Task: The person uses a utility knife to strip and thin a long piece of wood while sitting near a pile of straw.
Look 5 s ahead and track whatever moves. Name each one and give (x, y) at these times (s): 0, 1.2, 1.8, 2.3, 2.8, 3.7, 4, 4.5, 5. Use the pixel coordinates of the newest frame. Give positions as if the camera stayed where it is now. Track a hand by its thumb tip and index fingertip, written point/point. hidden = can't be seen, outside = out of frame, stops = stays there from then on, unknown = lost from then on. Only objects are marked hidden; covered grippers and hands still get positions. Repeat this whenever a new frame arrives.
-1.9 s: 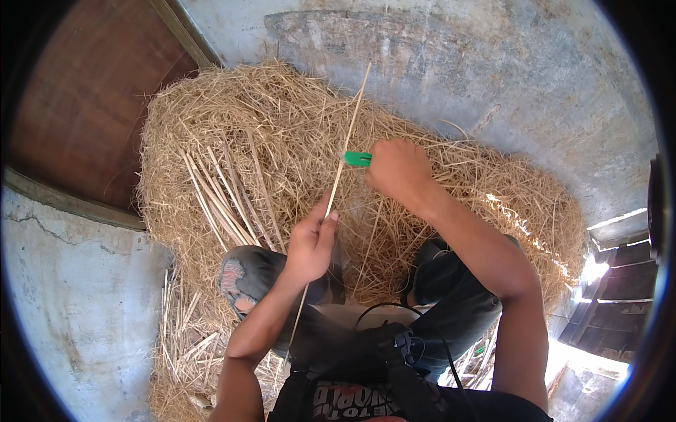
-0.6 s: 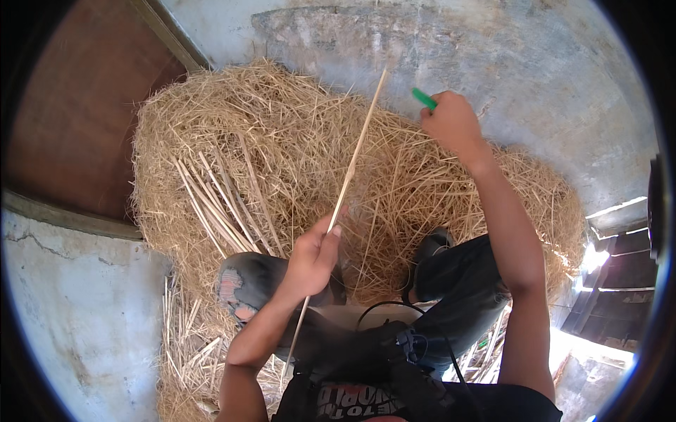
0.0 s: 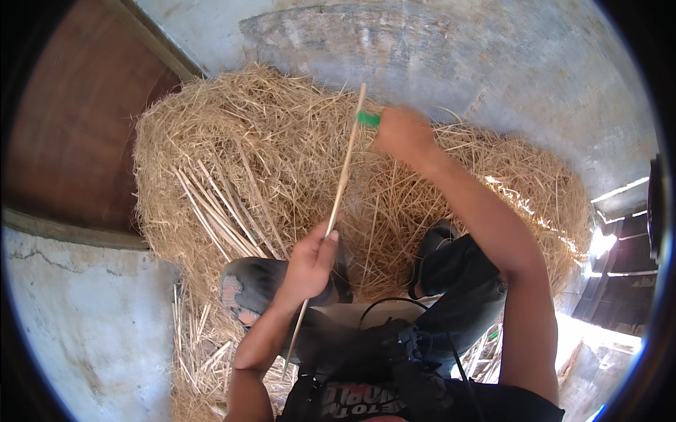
long thin bamboo strip: (334, 214) (289, 201) (300, 202) (305, 201) (304, 199) (301, 203) (299, 203) (298, 202) (291, 202)
green utility knife: (377, 121) (356, 198) (353, 202) (352, 208) (350, 205) (351, 214) (350, 208) (350, 211) (354, 199)
left hand: (333, 235)/(338, 215) (310, 212)/(313, 217) (319, 218)/(321, 221) (315, 217)/(323, 223) (316, 215)/(322, 222) (314, 232)/(321, 232) (315, 231)/(321, 229) (315, 226)/(319, 225) (312, 224)/(317, 223)
right hand: (388, 137)/(392, 137) (365, 203)/(365, 193) (366, 206)/(364, 194) (361, 208)/(360, 201) (360, 203)/(361, 202) (359, 212)/(359, 205) (361, 208)/(359, 201) (360, 209)/(359, 203) (367, 202)/(362, 194)

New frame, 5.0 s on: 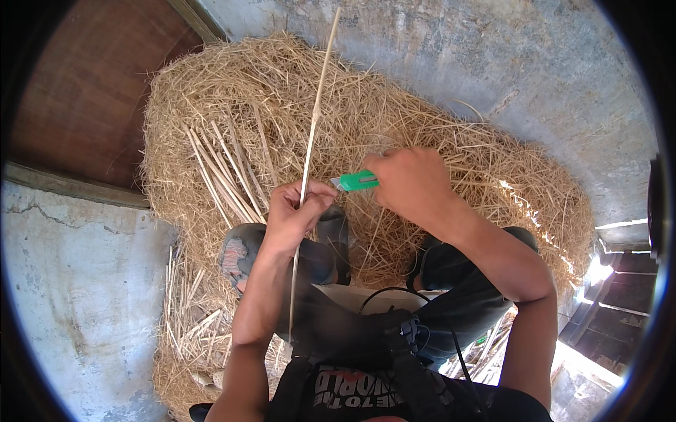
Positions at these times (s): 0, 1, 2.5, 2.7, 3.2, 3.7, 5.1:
long thin bamboo strip: (306, 172) (319, 167) (322, 167) (325, 170) (324, 169) (323, 170) (316, 168)
left hand: (326, 198)/(331, 197) (325, 181)/(336, 201) (333, 189)/(339, 198) (332, 188)/(341, 201) (331, 190)/(339, 202) (329, 199)/(337, 202) (326, 200)/(333, 201)

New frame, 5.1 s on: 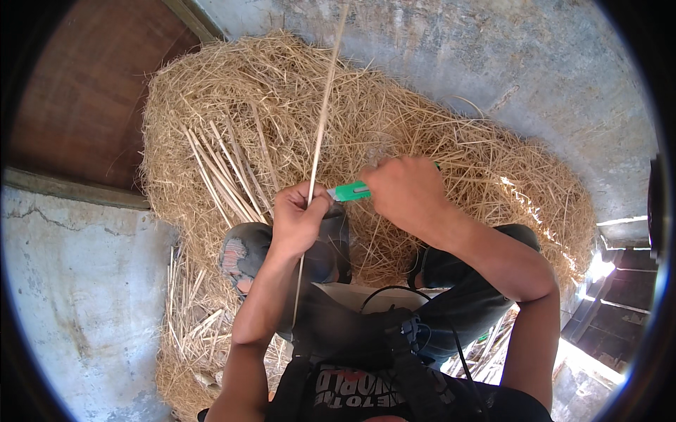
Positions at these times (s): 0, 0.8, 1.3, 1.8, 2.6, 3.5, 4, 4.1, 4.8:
green utility knife: (368, 189) (375, 189) (374, 191) (372, 195) (376, 188) (377, 186) (373, 195) (373, 195) (391, 192)
left hand: (325, 199)/(332, 200) (337, 191)/(338, 198) (334, 191)/(336, 201) (331, 198)/(333, 203) (336, 192)/(340, 198) (332, 184)/(338, 193) (335, 196)/(335, 203) (336, 196)/(336, 203) (340, 203)/(339, 186)
right hand: (380, 193)/(379, 185) (390, 192)/(390, 190) (389, 195)/(386, 191) (383, 194)/(386, 194) (386, 189)/(391, 191) (388, 187)/(390, 187) (382, 194)/(382, 191) (382, 194)/(382, 191) (403, 200)/(405, 195)

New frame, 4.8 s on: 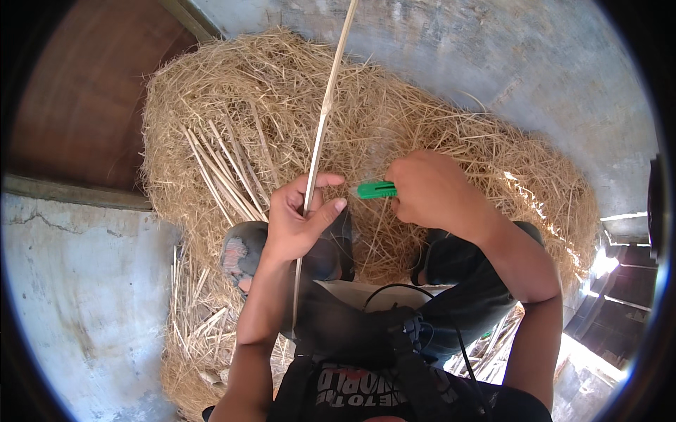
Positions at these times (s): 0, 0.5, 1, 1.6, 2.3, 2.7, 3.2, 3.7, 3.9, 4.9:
long thin bamboo strip: (315, 164) (326, 173) (345, 181) (343, 178) (346, 181) (349, 182) (349, 184) (354, 191) (352, 191) (327, 166)
green utility knife: (392, 189) (392, 202) (395, 212) (394, 204) (400, 192) (398, 193) (396, 198) (395, 199) (393, 200) (380, 186)
left hand: (340, 201)/(338, 184) (349, 217)/(349, 205) (351, 222)/(351, 221) (340, 203)/(338, 199) (356, 216)/(357, 199) (359, 214)/(359, 195) (353, 210)/(354, 205) (360, 214)/(353, 206) (350, 206)/(345, 200) (339, 189)/(343, 191)
right hand: (404, 198)/(406, 192) (402, 232)/(413, 215) (408, 243)/(417, 225) (407, 231)/(416, 214) (413, 201)/(414, 193) (412, 196)/(413, 194) (402, 202)/(406, 202) (394, 206)/(400, 207) (392, 208)/(397, 207) (394, 184)/(391, 182)

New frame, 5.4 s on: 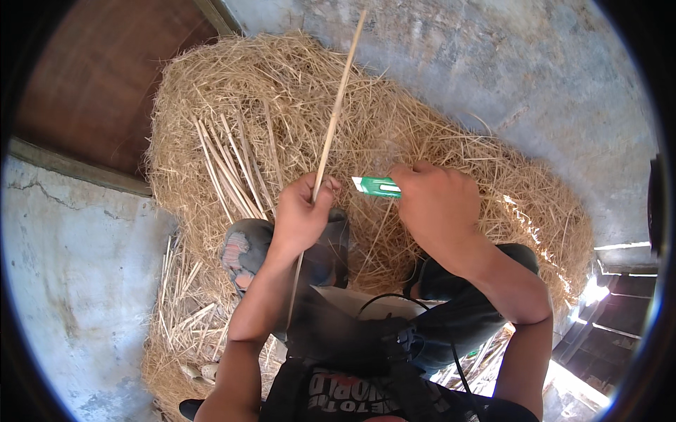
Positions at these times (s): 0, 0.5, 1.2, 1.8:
long thin bamboo strip: (321, 170) (339, 166) (338, 180) (363, 177)
green utility knife: (396, 188) (391, 191) (452, 138) (424, 141)
left hand: (328, 183)/(335, 186) (346, 186)/(351, 194) (347, 190)/(351, 194) (349, 189)/(368, 215)
right hand: (407, 189)/(407, 187) (402, 190)/(405, 189) (449, 141)/(454, 135) (422, 145)/(430, 149)

